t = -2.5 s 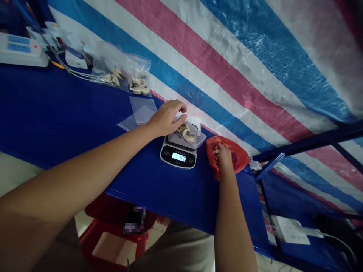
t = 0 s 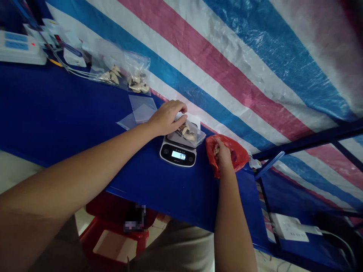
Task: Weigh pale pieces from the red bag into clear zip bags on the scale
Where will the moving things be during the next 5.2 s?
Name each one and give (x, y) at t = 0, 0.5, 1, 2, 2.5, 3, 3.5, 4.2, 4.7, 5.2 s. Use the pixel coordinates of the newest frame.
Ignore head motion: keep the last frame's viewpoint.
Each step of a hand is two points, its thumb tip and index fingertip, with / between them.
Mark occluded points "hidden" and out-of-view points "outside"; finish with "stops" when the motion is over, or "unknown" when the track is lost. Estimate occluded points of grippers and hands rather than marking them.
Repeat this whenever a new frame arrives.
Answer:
left hand: (185, 117)/(187, 114) (185, 117)/(186, 114) (185, 117)/(186, 114) (185, 116)/(186, 114) (184, 114)/(185, 112) (183, 113)/(184, 111) (188, 117)/(185, 90) (176, 111)/(164, 115) (174, 104)/(174, 99) (175, 106)/(175, 103)

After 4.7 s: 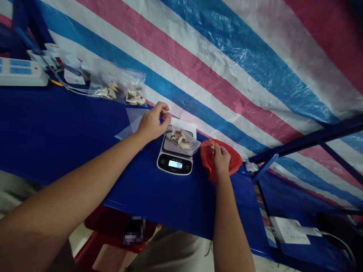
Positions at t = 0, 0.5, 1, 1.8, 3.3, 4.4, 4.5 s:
pale dried slice: hidden hidden hidden hidden (229, 155) (218, 162) (217, 161)
left hand: (170, 116)/(169, 111) (170, 117)/(170, 115) (171, 119)/(172, 117) (172, 122)/(172, 122) stops
right hand: (215, 144)/(212, 150) (231, 147)/(223, 154) (234, 162)/(229, 162) (228, 150)/(227, 144) (229, 150)/(227, 155) (217, 169)/(215, 167) (218, 166)/(217, 166)

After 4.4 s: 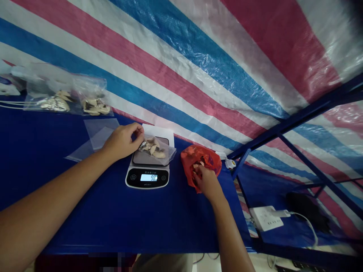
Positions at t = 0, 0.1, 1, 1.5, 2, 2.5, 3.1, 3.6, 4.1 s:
clear zip bag of pale pieces: (154, 149) (154, 149) (154, 149) (154, 149) (154, 149) (158, 152) (162, 154) (162, 156) (155, 150)
pale dried slice: (197, 167) (196, 166) (200, 161) (202, 158) hidden hidden hidden hidden hidden
left hand: (142, 135)/(142, 135) (142, 136)/(142, 135) (132, 126)/(132, 126) (131, 124)/(130, 122) (138, 125)/(137, 123) (155, 143)/(156, 141) (158, 148)/(160, 147) (159, 149)/(162, 149) (139, 125)/(140, 124)
right hand: (197, 174)/(195, 173) (197, 171)/(196, 172) (193, 144)/(192, 151) (204, 154)/(205, 151) (198, 149)/(197, 157) (196, 148)/(194, 156) (168, 161)/(169, 159) (169, 161)/(172, 167) (212, 149)/(208, 158)

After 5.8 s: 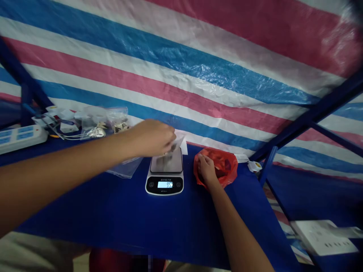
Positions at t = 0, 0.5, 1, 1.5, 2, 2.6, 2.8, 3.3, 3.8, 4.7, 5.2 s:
clear zip bag of pale pieces: (167, 153) (169, 156) (168, 155) (168, 155) (168, 155) (167, 155) (166, 154) (165, 154) (125, 121) (129, 124) (129, 124)
clear zip bag: (122, 144) (122, 144) (122, 144) (122, 144) (122, 144) (122, 144) (122, 144) (122, 144) (122, 144) (156, 152) (167, 179)
pale dried slice: hidden hidden hidden (210, 157) (210, 156) (208, 156) (207, 156) (208, 157) (207, 157) (201, 161) (193, 165)
left hand: (170, 146)/(167, 148) (157, 146)/(151, 150) (123, 175)/(124, 166) (130, 164)/(129, 158) (147, 138)/(145, 133) (159, 135)/(164, 128) (156, 131)/(156, 124) (155, 143)/(155, 134) (135, 113)/(132, 103) (160, 147)/(167, 146) (188, 164)/(193, 163)

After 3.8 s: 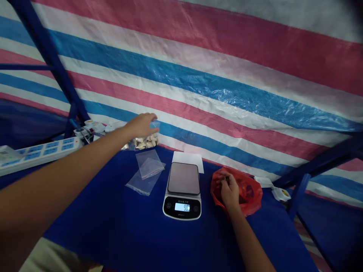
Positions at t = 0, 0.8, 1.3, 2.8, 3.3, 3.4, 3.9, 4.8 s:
clear zip bag: (149, 164) (177, 186) (190, 250) hidden hidden hidden outside outside
pale dried slice: (226, 178) (223, 186) (220, 196) outside outside outside hidden hidden
left hand: (158, 131)/(156, 121) (181, 166)/(187, 165) (212, 191)/(217, 190) unknown
right hand: (221, 179)/(221, 174) (224, 180)/(221, 170) (224, 200)/(227, 192) outside unknown

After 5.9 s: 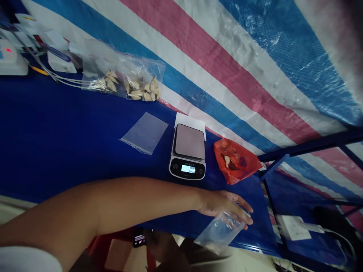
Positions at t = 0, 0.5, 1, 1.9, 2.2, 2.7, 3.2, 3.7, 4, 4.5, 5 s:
clear zip bag: (220, 232) (219, 231) (218, 232) (215, 234) (216, 233) (219, 230) (222, 249) (220, 248) (213, 249) (212, 249) (215, 244)
red plastic bag: (235, 160) (235, 160) (235, 160) (235, 160) (235, 160) (237, 177) (237, 179) (237, 179) (235, 177) (236, 178) (244, 182)
pale dried slice: (227, 161) (227, 161) (224, 159) (223, 163) (225, 165) (250, 181) (244, 219) (213, 250) (208, 249) (205, 248) (208, 248)
left hand: (252, 228)/(250, 214) (254, 232)/(250, 215) (253, 233)/(249, 218) (253, 235)/(251, 222) (253, 234)/(250, 220) (252, 222)/(249, 211) (260, 268)/(259, 239) (259, 269)/(263, 241) outside/(258, 247) (244, 271)/(257, 249) (244, 264)/(254, 239)

